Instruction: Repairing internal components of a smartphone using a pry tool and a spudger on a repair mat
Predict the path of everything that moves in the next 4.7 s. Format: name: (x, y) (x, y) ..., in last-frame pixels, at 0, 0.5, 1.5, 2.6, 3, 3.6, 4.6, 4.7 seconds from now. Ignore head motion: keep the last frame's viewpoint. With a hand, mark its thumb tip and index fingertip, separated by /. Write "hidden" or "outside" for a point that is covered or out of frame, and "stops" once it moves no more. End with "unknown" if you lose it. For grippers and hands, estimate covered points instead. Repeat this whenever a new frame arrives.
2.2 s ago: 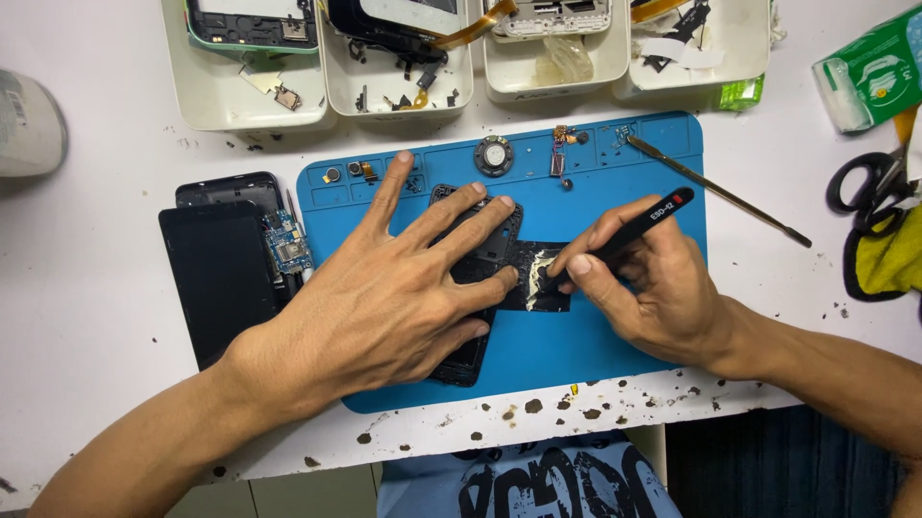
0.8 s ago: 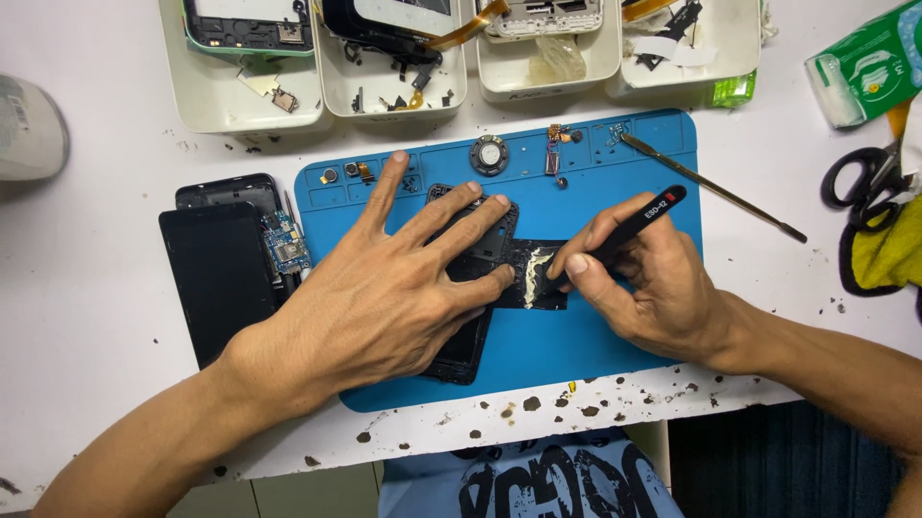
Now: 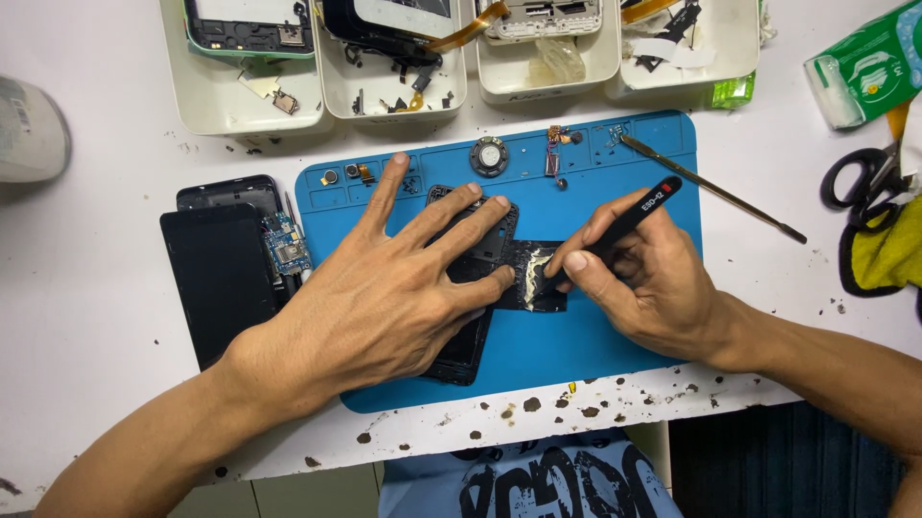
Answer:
black ESD tweezers: (614, 230) (645, 217) (623, 221) (624, 220) (615, 233) (613, 229) (620, 217) (659, 193)
right hand: (570, 263)/(588, 238) (603, 237)/(627, 216) (578, 249)/(598, 223) (585, 241)/(606, 215) (576, 264)/(595, 235) (570, 259)/(588, 233) (583, 242)/(600, 221) (629, 208)/(638, 194)

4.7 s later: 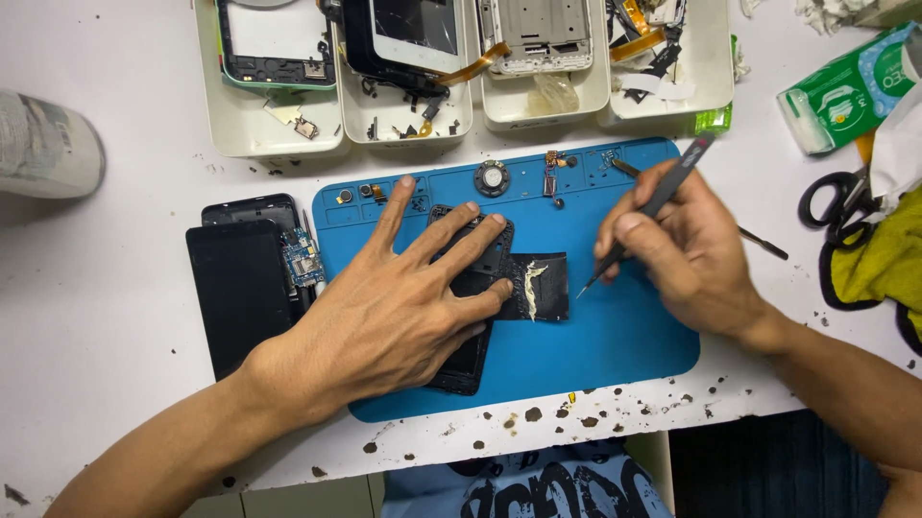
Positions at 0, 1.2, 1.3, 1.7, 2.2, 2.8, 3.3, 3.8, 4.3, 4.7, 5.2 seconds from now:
black ESD tweezers: (647, 213) (619, 214) (620, 215) (623, 223) (621, 208) (617, 212) (622, 210) (623, 212) (619, 213) (624, 210) (627, 212)
left hand: (488, 327)/(505, 288) (501, 309)/(510, 289) (501, 308)/(507, 290) (500, 311)/(512, 275) stops
right hand: (620, 226)/(628, 214) (589, 234)/(598, 218) (590, 233)/(602, 219) (591, 243)/(603, 226) (576, 251)/(593, 215) (568, 233)/(590, 217) stops

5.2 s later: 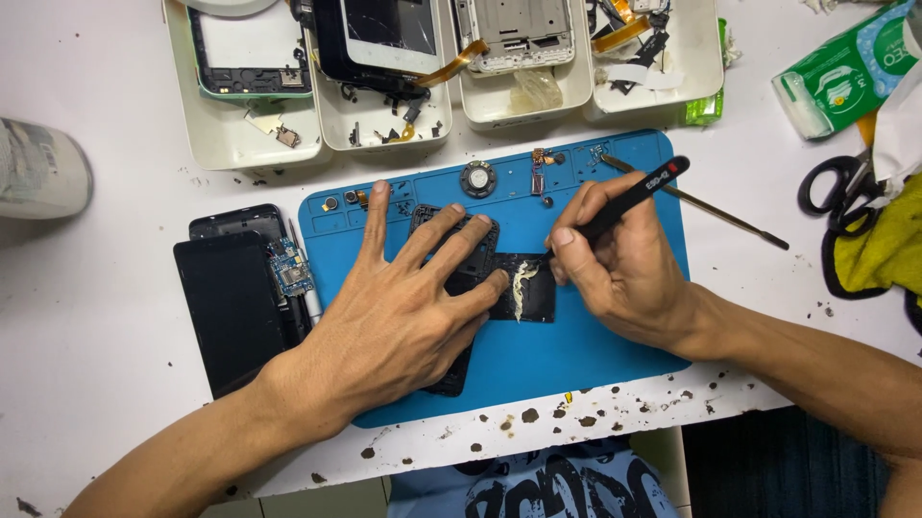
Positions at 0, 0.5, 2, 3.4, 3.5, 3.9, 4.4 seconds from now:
black ESD tweezers: (614, 210) (615, 206) (616, 210) (601, 218) (604, 220) (604, 217) (601, 225)

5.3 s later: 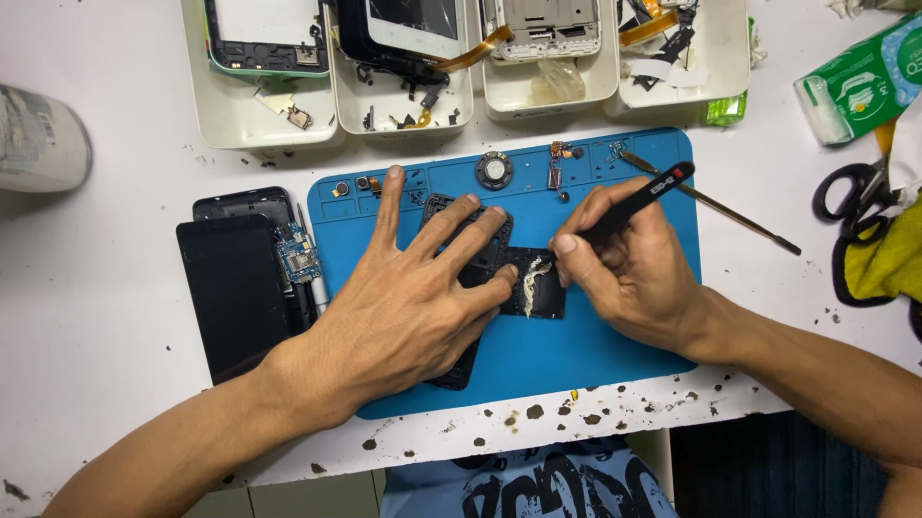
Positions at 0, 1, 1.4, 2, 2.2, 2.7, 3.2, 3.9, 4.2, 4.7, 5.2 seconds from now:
black ESD tweezers: (618, 214) (619, 223) (614, 226) (620, 218) (616, 216) (606, 229) (611, 230) (612, 224) (614, 225) (611, 228) (631, 218)
right hand: (560, 242)/(585, 221) (560, 246)/(588, 230) (559, 248)/(585, 229) (565, 243)/(589, 227) (561, 244)/(585, 222) (554, 256)/(576, 235) (556, 255)/(582, 236) (560, 252)/(583, 233) (561, 255)/(584, 236) (560, 261)/(582, 239) (581, 247)/(601, 226)

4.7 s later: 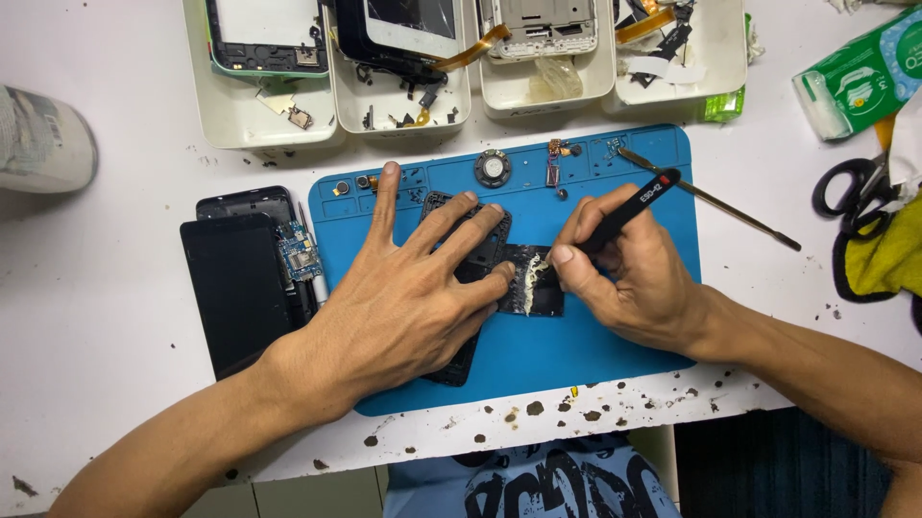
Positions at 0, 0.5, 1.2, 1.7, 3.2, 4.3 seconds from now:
black ESD tweezers: (609, 223) (629, 213) (597, 229) (634, 206) (596, 236) (601, 240)
right hand: (559, 256)/(580, 234) (579, 242)/(598, 222) (550, 262)/(565, 238) (591, 227)/(614, 209) (549, 270)/(565, 250) (557, 270)/(575, 252)

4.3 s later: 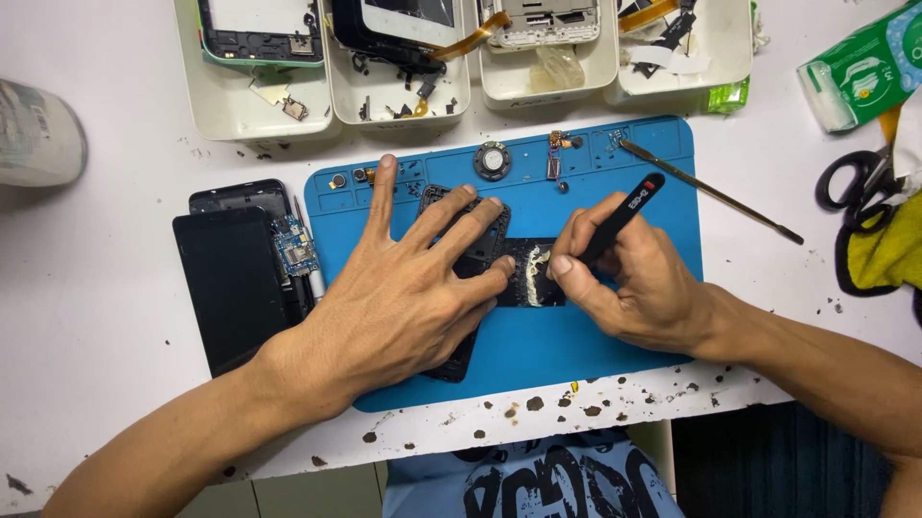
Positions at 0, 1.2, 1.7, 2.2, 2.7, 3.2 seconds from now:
black ESD tweezers: (602, 235) (630, 179) (614, 185) (607, 192) (617, 191) (606, 200)
right hand: (558, 265)/(576, 247) (585, 215)/(595, 194) (565, 214)/(581, 194) (557, 227)/(574, 207) (567, 218)/(586, 203) (559, 229)/(575, 209)

